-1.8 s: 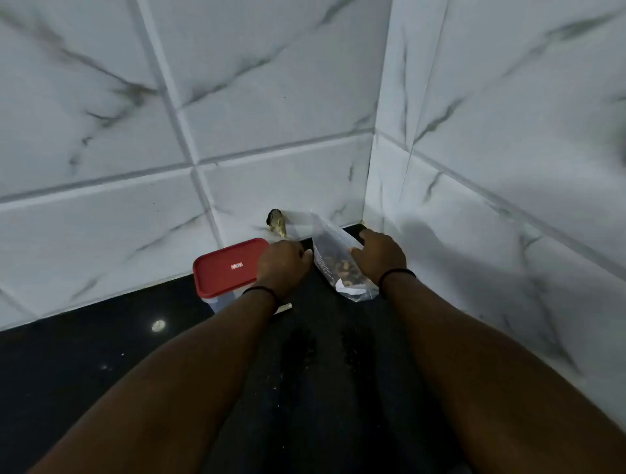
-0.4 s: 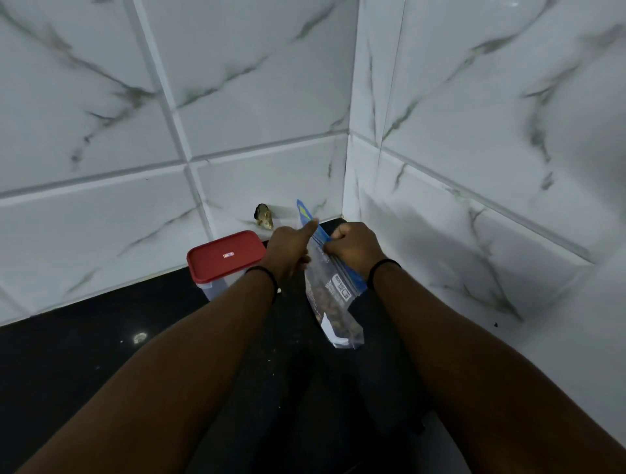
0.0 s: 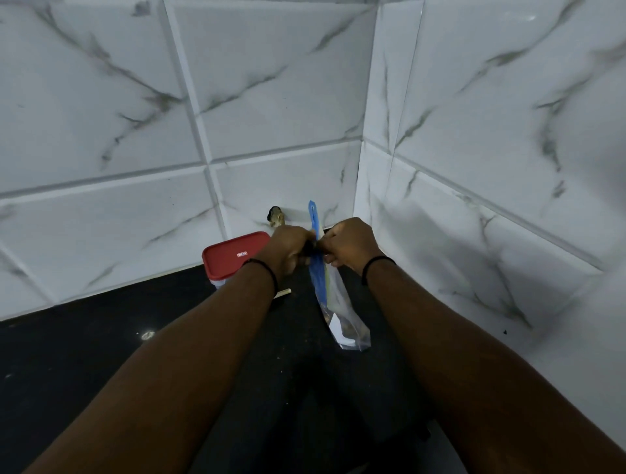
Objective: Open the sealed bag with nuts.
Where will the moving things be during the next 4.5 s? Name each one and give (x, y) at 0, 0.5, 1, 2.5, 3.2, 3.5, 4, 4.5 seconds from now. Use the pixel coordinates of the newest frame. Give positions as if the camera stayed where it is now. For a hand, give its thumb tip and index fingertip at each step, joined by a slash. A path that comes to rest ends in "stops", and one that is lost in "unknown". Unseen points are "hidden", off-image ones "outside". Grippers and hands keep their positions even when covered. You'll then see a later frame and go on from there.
clear zip bag of nuts with blue seal: (335, 298) (330, 284) (329, 283) (333, 287) (332, 302) (328, 290) (324, 287) (326, 293)
left hand: (313, 238)/(316, 241) (272, 237)/(270, 241) (309, 218)/(301, 215) (309, 226)/(297, 251) (304, 272)/(286, 283) (280, 262)/(282, 262) (284, 255)/(282, 245) (286, 230)/(299, 253)
right hand: (318, 247)/(326, 252) (385, 235)/(390, 238) (351, 229)/(356, 228) (372, 249)/(392, 269) (372, 272)/(376, 269) (384, 264)/(376, 262) (371, 275)/(354, 267) (392, 272)/(381, 280)

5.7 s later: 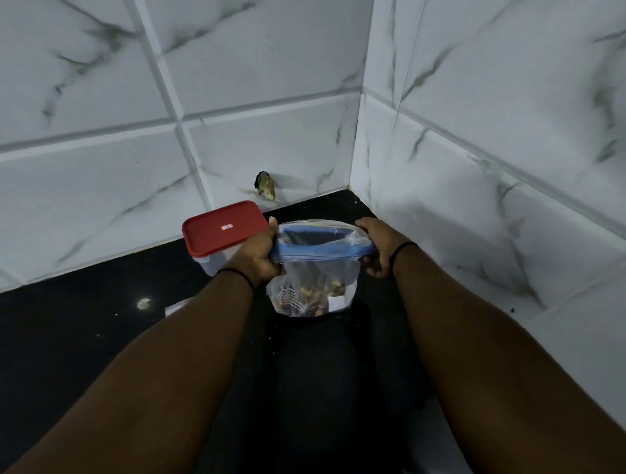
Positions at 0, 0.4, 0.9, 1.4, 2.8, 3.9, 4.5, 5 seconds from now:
clear zip bag of nuts with blue seal: (316, 270) (312, 271) (308, 263) (321, 277) (332, 279) (337, 277) (339, 279) (332, 272)
left hand: (282, 216)/(290, 233) (270, 207)/(254, 233) (263, 250)/(270, 243) (281, 268)/(299, 274) (303, 252)/(288, 253) (317, 238)/(320, 252) (309, 235)/(297, 251) (292, 251)/(299, 251)
right hand: (353, 225)/(355, 247) (344, 224)/(352, 252) (349, 253)/(341, 251) (358, 273)/(337, 284) (359, 257)/(366, 268) (377, 261)/(374, 266) (342, 252)/(357, 261) (363, 289)/(358, 288)

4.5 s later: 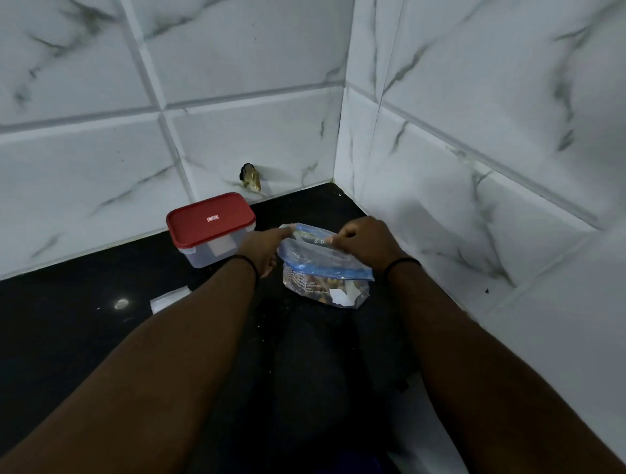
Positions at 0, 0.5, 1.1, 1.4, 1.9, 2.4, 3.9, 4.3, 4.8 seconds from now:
clear zip bag of nuts with blue seal: (325, 268) (317, 262) (304, 266) (301, 283) (313, 273) (314, 274) (321, 268) (325, 274) (320, 275)
left hand: (295, 226)/(283, 242) (278, 242)/(285, 241) (288, 228)/(275, 237) (308, 256)/(303, 257) (296, 256)/(294, 238) (291, 233)/(293, 234) (273, 252)/(283, 254) (288, 258)/(299, 264) (302, 257)/(300, 250)
right hand: (327, 241)/(342, 249) (348, 275)/(343, 275) (317, 272)/(330, 285) (317, 279)/(318, 278) (336, 278)/(333, 266) (346, 271)/(344, 274) (361, 275)/(355, 271) (360, 272)/(350, 283) (322, 264)/(337, 253)

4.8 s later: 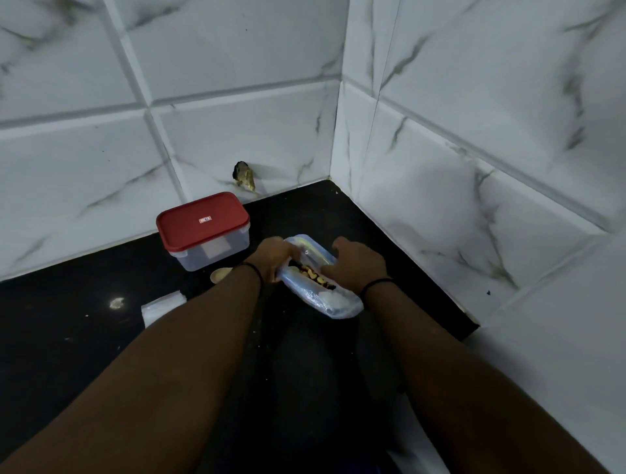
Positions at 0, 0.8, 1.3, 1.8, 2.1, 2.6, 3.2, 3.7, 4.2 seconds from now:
left hand: (298, 259)/(296, 252) (312, 267)/(303, 266) (297, 258)/(299, 253) (300, 266)/(304, 265) (301, 255)/(300, 246) (296, 253)/(300, 251) (115, 305)/(117, 317) (224, 255)/(218, 270) (290, 240)/(293, 243)
right hand: (319, 266)/(334, 255) (312, 294)/(323, 288) (326, 281)/(333, 290) (328, 280)/(322, 270) (339, 320)/(337, 309) (326, 278)/(328, 276) (201, 301)/(206, 305) (261, 233)/(262, 238) (360, 271)/(357, 272)

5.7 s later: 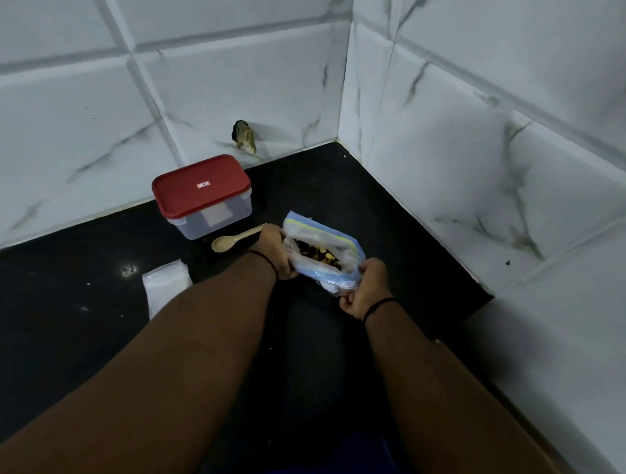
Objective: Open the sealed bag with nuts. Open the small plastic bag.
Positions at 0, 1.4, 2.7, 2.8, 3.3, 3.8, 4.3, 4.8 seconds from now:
clear zip bag of nuts with blue seal: (323, 254) (328, 250) (331, 268) (330, 267) (341, 256) stops
small clear plastic bag: (167, 286) (167, 286) (167, 286) (167, 286) (167, 286) (167, 286) (171, 292) (182, 300)
left hand: (290, 231)/(294, 238) (312, 197)/(307, 210) (318, 268)/(321, 246) (324, 261)/(325, 246) (145, 239)/(149, 253) (141, 301)/(142, 313) (154, 277)/(147, 299) (162, 288)/(160, 290)
right hand: (357, 265)/(343, 269) (370, 235)/(371, 240) (345, 281)/(341, 254) (344, 282)/(339, 259) (245, 254)/(244, 261) (181, 283)/(198, 278) (173, 282)/(190, 277) (187, 289)/(199, 278)

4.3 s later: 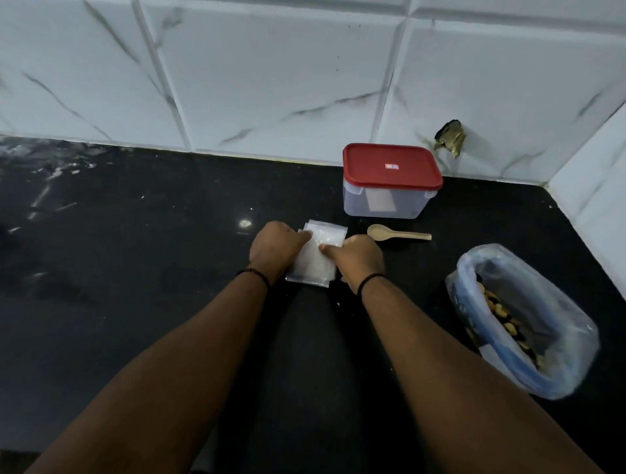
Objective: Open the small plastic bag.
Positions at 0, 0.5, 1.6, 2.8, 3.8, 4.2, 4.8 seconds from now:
small clear plastic bag: (317, 253) (324, 265) (350, 256) (339, 251) (407, 286) (396, 291) (392, 276)
left hand: (307, 232)/(294, 248) (311, 245)/(307, 247) (341, 236)/(330, 244) (349, 257)/(350, 263) (421, 307)/(415, 244) (394, 291)/(402, 254) (405, 293)/(407, 264)
right hand: (319, 245)/(332, 250) (330, 258)/(348, 254) (365, 251)/(366, 253) (354, 249)/(351, 256) (405, 275)/(426, 271) (418, 284)/(387, 256) (405, 282)/(388, 270)

